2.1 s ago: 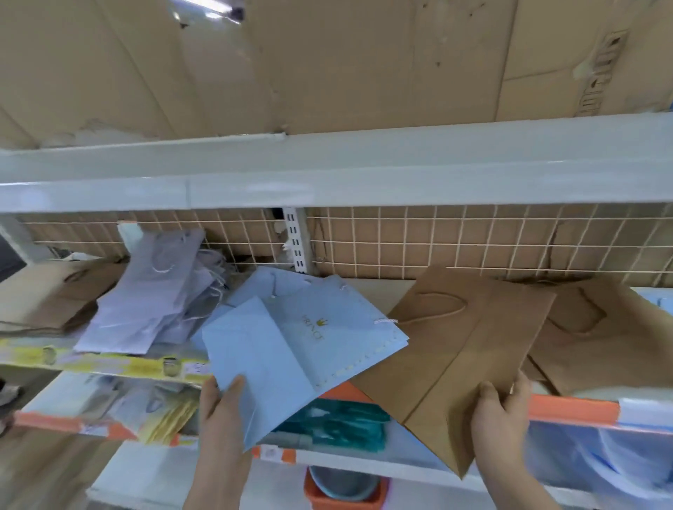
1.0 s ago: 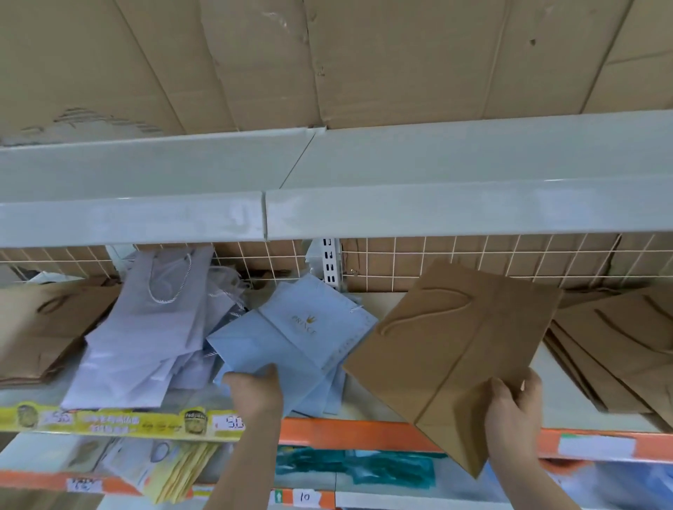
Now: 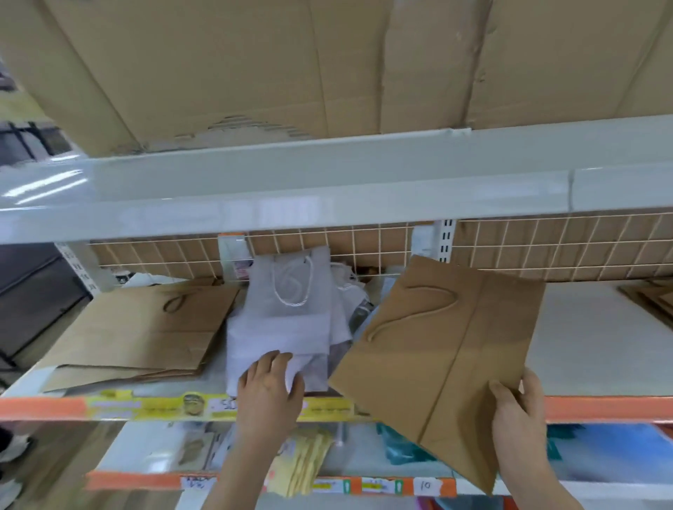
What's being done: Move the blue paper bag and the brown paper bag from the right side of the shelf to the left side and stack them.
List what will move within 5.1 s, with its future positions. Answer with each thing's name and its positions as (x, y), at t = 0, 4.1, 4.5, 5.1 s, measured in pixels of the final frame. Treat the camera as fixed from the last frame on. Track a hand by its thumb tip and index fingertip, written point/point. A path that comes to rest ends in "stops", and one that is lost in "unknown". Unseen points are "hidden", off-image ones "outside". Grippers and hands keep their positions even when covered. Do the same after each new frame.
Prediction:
brown paper bag with rope handle: (447, 358) (118, 331) stops
stack of translucent white gift bags: (289, 321) hidden (293, 326) (302, 326)

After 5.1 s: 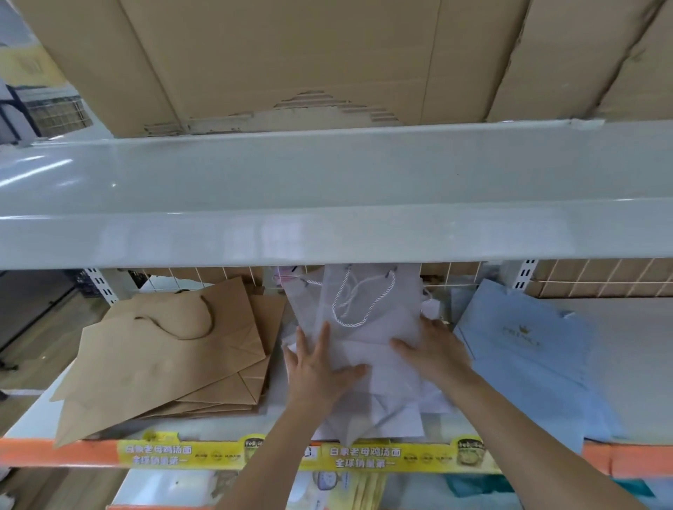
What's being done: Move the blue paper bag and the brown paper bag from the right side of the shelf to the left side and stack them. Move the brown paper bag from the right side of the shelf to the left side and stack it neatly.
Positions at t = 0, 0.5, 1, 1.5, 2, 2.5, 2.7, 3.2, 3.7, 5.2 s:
stack of translucent white gift bags: (366, 347) (363, 347) (359, 344) (354, 328) stops
left hand: (366, 366)/(323, 321) (353, 352)/(336, 319) (352, 359)/(336, 335) (364, 371)/(339, 342) (354, 368)/(337, 338) (365, 378)/(356, 358) (384, 376)/(374, 353) (582, 427)/(547, 396) outside outside
right hand: (391, 336)/(419, 312) (393, 340)/(402, 306) (432, 344)/(433, 325) (449, 355)/(455, 353) (434, 366)/(436, 337) (461, 385)/(463, 360) (501, 395)/(500, 367) outside outside outside

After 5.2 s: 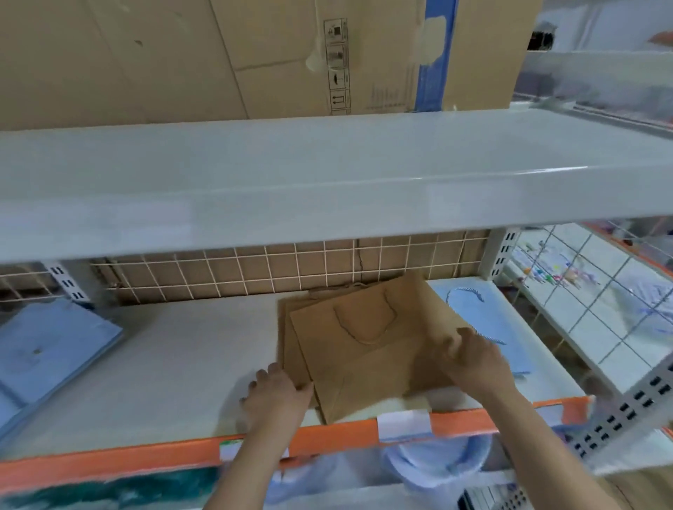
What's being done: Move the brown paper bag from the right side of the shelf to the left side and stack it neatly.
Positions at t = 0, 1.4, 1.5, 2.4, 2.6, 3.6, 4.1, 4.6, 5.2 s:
plain brown paper bag: (292, 347) (194, 350) (157, 362) outside outside outside outside outside outside
wide brown paper bag with rope handle: (376, 345) (349, 318) (331, 319) (93, 379) (55, 374) outside outside outside outside
left hand: (308, 376)/(276, 373) (166, 388)/(161, 365) (131, 406)/(123, 381) outside outside outside outside outside outside
right hand: (438, 345)/(458, 341) (415, 337)/(416, 318) (396, 336)/(398, 314) (95, 428)/(112, 391) (48, 422)/(58, 391) outside outside outside outside

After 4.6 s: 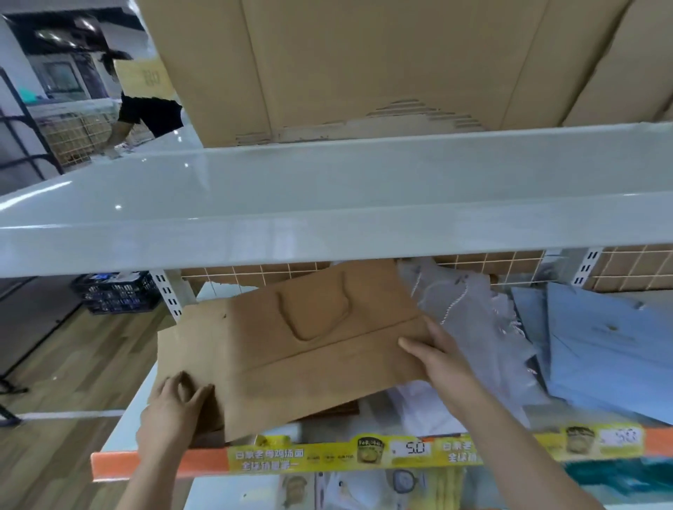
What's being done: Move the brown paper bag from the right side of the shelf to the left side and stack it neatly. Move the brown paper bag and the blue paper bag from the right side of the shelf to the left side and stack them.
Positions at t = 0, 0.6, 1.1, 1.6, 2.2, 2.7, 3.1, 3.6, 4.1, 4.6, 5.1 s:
plain brown paper bag: (198, 352) (176, 345) (176, 345) hidden hidden hidden hidden hidden hidden hidden hidden
wide brown paper bag with rope handle: (324, 345) (262, 355) (269, 344) (269, 344) (269, 344) hidden hidden hidden hidden hidden hidden
left hand: (207, 384)/(187, 381) (224, 368)/(196, 348) (252, 358)/(243, 345) (409, 371)/(392, 342) outside/(642, 413) outside outside outside outside outside outside
right hand: (399, 340)/(399, 314) (327, 355)/(335, 340) (368, 341)/(368, 318) (549, 391)/(542, 354) outside outside outside outside outside outside outside

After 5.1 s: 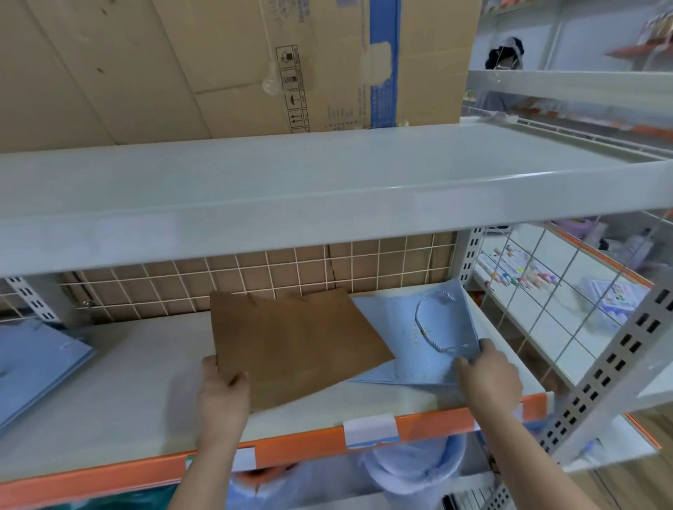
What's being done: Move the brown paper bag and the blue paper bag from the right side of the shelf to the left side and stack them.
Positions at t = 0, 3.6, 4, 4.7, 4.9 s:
plain dark brown paper bag: (294, 344) outside outside outside outside
light blue paper bag with rope handle: (421, 331) (46, 381) stops
left hand: (238, 376)/(227, 363) outside outside outside outside
right hand: (469, 364)/(476, 356) outside outside outside outside

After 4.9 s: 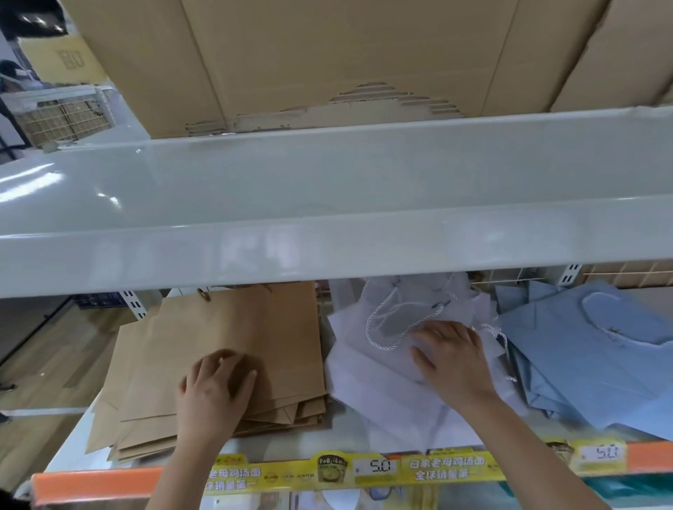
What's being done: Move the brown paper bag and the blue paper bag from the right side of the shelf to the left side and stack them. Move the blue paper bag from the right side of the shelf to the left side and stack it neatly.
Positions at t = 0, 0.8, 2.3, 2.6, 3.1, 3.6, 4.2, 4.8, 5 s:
left hand: (252, 374)/(239, 364) (280, 377)/(271, 366) outside outside outside outside outside outside outside
right hand: (419, 361)/(416, 344) (439, 395)/(431, 373) outside outside outside outside outside outside outside

